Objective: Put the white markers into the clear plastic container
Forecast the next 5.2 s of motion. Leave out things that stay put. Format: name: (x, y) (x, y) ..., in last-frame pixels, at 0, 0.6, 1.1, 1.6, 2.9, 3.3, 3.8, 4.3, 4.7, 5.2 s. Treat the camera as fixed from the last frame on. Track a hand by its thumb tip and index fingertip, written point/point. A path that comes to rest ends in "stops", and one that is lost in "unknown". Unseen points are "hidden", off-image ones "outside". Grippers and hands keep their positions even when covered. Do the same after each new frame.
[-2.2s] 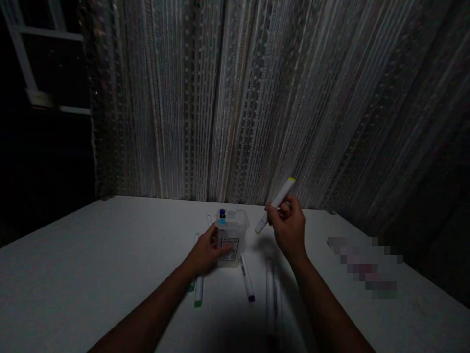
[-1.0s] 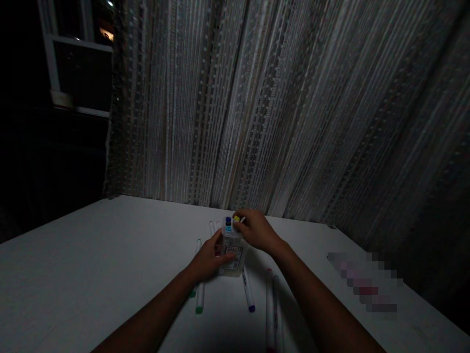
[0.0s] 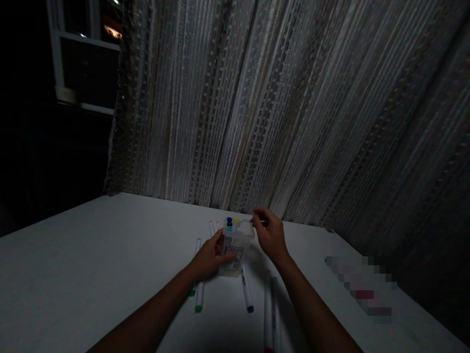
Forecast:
white marker with red cap: (211, 229) (211, 229) (212, 235) (212, 241) (241, 270) (241, 270) (241, 270) (237, 271) (234, 271) (231, 272)
white marker with orange cap: hidden hidden hidden hidden (203, 310) (207, 308) (219, 277) stops
white marker with yellow cap: hidden hidden hidden (245, 262) (245, 262) (245, 262) (237, 261) (230, 261) (226, 261) (225, 262)
white marker with green cap: (200, 293) (200, 293) (200, 293) (200, 293) (200, 293) (200, 293) (215, 271) (220, 274) (215, 278) (217, 279)
white marker with teal-green cap: (194, 277) (194, 277) (194, 277) (194, 277) (194, 277) (199, 276) (207, 275) (215, 274) (210, 278) (210, 284)
white marker with purple cap: (246, 288) (246, 288) (246, 288) (246, 288) (246, 288) (246, 288) (246, 288) (246, 288) (252, 283) (261, 283)
white marker with magenta cap: (268, 311) (268, 311) (268, 311) (268, 311) (268, 311) (268, 311) (268, 311) (268, 311) (259, 288) (261, 290)
white marker with gray-blue cap: (277, 317) (277, 317) (277, 317) (277, 317) (277, 317) (277, 317) (277, 317) (277, 317) (265, 300) (266, 303)
left hand: (236, 253)/(232, 232) (216, 238)/(219, 229) unknown
right hand: (254, 215)/(249, 211) (247, 252)/(244, 250) (249, 255)/(247, 253) (251, 256)/(249, 255) (249, 257)/(247, 255) (248, 261)/(248, 257) (251, 256)/(251, 253) (269, 277)/(269, 265) (256, 256)/(256, 254) (252, 254)/(251, 252)

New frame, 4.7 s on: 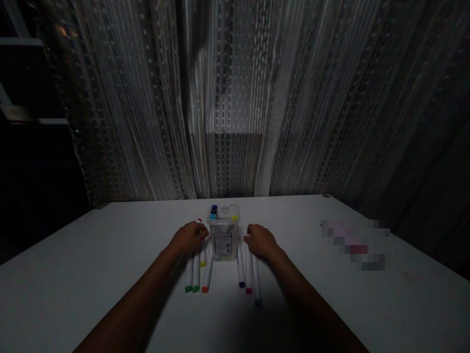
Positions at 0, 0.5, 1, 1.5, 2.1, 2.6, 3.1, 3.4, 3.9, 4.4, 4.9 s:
white marker with red cap: (177, 264) (176, 265) (182, 248) (180, 253) (188, 255) (188, 255) (186, 254) (188, 252) (183, 245) (179, 244) (174, 251)
white marker with green cap: (196, 268) (185, 271) stops
white marker with teal-green cap: (189, 269) (176, 278) stops
white marker with purple cap: (240, 264) (229, 266) stops
white marker with magenta cap: (248, 267) (236, 271) stops
white marker with gray-blue cap: (256, 277) (243, 283) stops
left hand: (206, 233)/(206, 239) (210, 226)/(212, 216) (200, 212)/(201, 217) (200, 213)/(204, 217) (203, 215)/(205, 218) (201, 215)/(205, 216) (200, 214)/(198, 217) (197, 213)/(199, 214) (191, 214)/(193, 214) (191, 214)/(194, 216) (192, 215)/(193, 218)
right hand: (247, 236)/(248, 234) (243, 235)/(243, 233) (240, 225)/(237, 226) (237, 229)/(234, 230) (238, 230)/(234, 231) (238, 229)/(234, 231) (237, 230)/(234, 232) (238, 231)/(234, 232) (228, 264)/(239, 269) (219, 269)/(228, 267) (220, 271)/(226, 272)

